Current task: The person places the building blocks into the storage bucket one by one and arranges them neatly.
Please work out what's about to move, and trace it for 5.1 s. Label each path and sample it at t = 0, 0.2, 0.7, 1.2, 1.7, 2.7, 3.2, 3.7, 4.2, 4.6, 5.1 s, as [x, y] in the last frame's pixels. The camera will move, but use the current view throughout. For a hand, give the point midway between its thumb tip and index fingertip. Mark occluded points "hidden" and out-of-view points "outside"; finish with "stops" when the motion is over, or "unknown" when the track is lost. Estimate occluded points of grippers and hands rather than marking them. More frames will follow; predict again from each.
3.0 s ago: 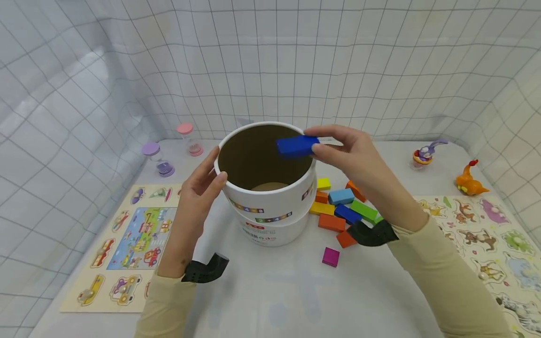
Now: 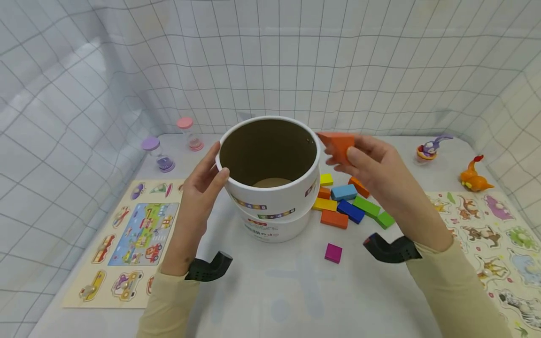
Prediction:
orange triangular block: [338, 146] [290, 125] [259, 156] hidden hidden hidden hidden hidden hidden hidden hidden
magenta cube block: [333, 253] [333, 253] [333, 253] [333, 253] [333, 253] [323, 229] [287, 132] [272, 150] hidden hidden hidden
right hand: [327, 147] [285, 128] [255, 154] [277, 137] [333, 217] [313, 228] [279, 135] [263, 153] [281, 134] [337, 194] [325, 222]

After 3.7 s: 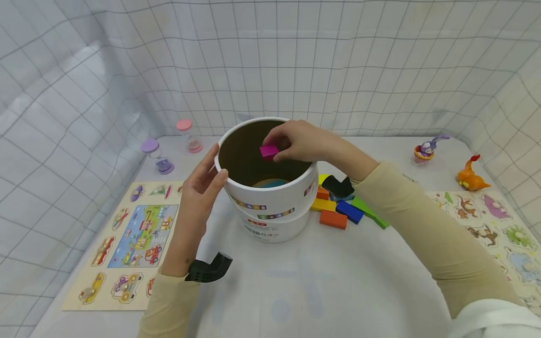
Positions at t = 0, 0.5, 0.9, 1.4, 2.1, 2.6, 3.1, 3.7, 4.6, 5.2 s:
orange rectangular block: [333, 219] [333, 219] [333, 219] [332, 220] [337, 148] [280, 152] hidden hidden hidden hidden
green block: [385, 214] [385, 214] [385, 214] [385, 214] [385, 214] [385, 214] [385, 214] [385, 214] [385, 209] [309, 131]
right hand: [261, 153] [279, 134] [335, 194] [324, 222] [332, 153] [268, 138] [288, 136] [370, 199] [378, 205] [306, 130]

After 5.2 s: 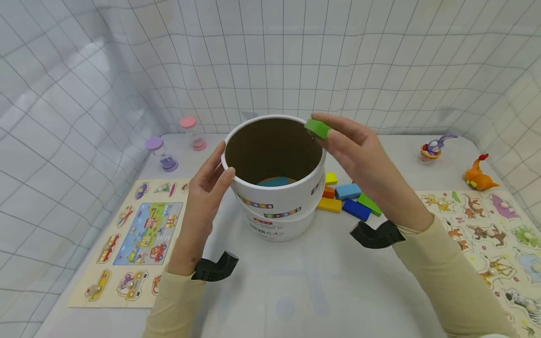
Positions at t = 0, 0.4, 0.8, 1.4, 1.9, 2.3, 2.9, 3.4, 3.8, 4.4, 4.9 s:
green block: [318, 129] [268, 150] hidden hidden hidden hidden hidden hidden hidden hidden hidden
green block: [369, 203] [369, 203] [369, 203] [369, 203] [371, 204] [369, 208] [372, 207] [366, 160] [286, 138] hidden hidden
right hand: [312, 128] [255, 150] [251, 153] [356, 169] [366, 204] [368, 202] [365, 209] [361, 157] [282, 137] [299, 128] [348, 197]

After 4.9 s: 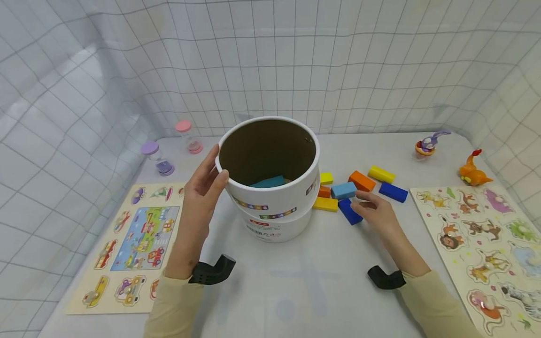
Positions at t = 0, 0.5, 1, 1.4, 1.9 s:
dark blue block: [350, 211] [351, 209] [352, 183] [300, 130] [274, 140]
right hand: [344, 196] [340, 209] [345, 181] [295, 128] [267, 137]

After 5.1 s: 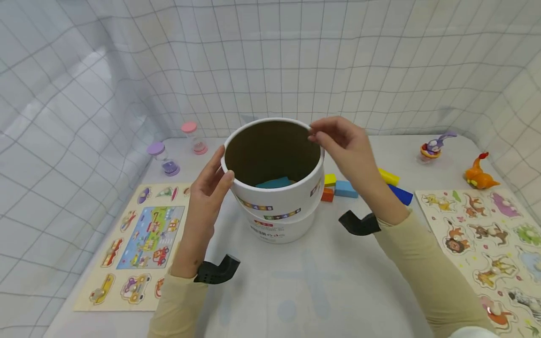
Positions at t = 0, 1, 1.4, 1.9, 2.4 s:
dark blue block: [401, 195] [385, 196] [386, 170] [285, 132] [262, 163]
right hand: [305, 134] [374, 193] [372, 166] [276, 131] [253, 155]

